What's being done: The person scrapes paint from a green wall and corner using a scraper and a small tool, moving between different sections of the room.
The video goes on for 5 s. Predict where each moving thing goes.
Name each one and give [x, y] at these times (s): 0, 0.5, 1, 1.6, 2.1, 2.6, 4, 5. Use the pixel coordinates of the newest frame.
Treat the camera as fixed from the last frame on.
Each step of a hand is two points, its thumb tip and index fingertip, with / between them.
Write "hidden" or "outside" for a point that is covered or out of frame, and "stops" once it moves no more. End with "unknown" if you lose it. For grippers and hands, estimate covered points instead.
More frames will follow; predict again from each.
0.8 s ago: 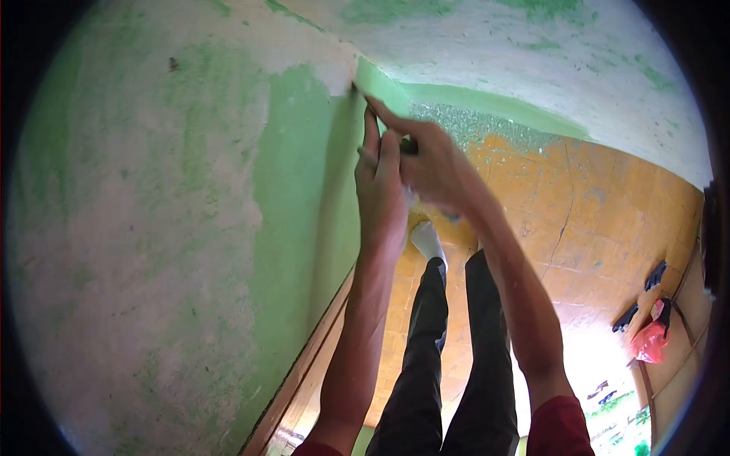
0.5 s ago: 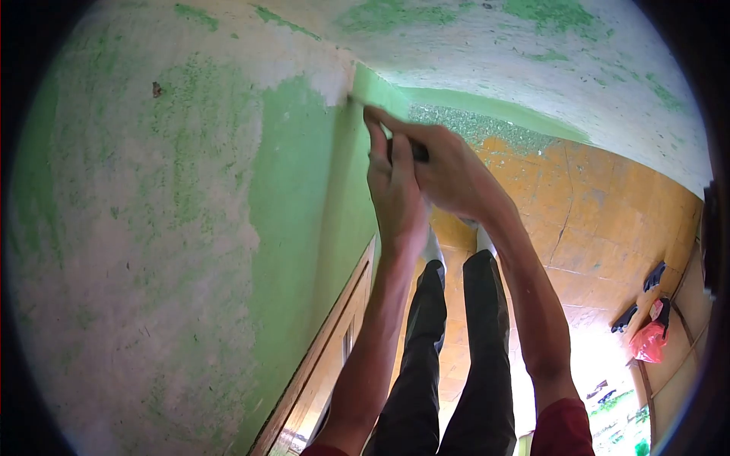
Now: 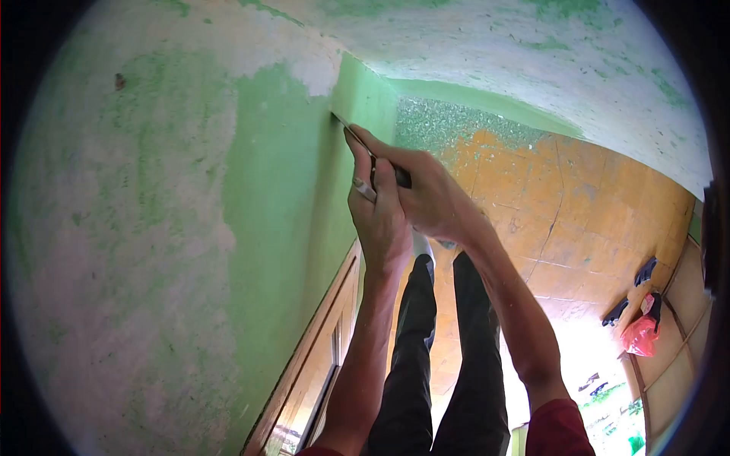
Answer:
metal paint scraper with black handle: [375, 157] [376, 129] [379, 115] [379, 112] [383, 98] [380, 114] [437, 166] [628, 342]
small white cigarette-like stick: [364, 189] [359, 167] [367, 148] [363, 147] [369, 131] [361, 144] hidden hidden
left hand: [385, 157]/[359, 127] [386, 135]/[362, 109] [388, 118]/[360, 89] [383, 120]/[359, 91] [382, 108]/[358, 81] [385, 116]/[365, 88] [426, 177]/[410, 168] [404, 407]/[409, 405]
right hand: [377, 179]/[357, 133] [385, 157]/[358, 116] [383, 143]/[359, 106] [381, 136]/[359, 105] [385, 121]/[358, 79] [381, 131]/[361, 97] [433, 179]/[419, 139] [621, 343]/[629, 310]

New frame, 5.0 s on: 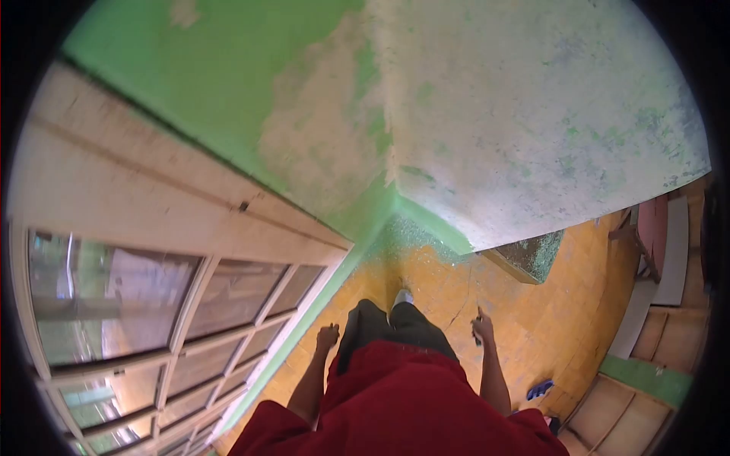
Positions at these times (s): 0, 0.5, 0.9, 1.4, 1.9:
metal paint scraper with black handle: [479, 326] [479, 332] [481, 339] [468, 317] [382, 263]
small white cigarette-like stick: hidden [333, 357] [351, 389] [337, 382] hidden
left hand: [338, 324]/[337, 334] [332, 350]/[339, 358] [349, 385]/[357, 389] [335, 380]/[342, 382] [348, 256]/[357, 263]
right hand: [472, 321]/[476, 305] [470, 334]/[466, 328] [474, 345]/[472, 334] [461, 316]/[461, 318] [374, 258]/[368, 253]

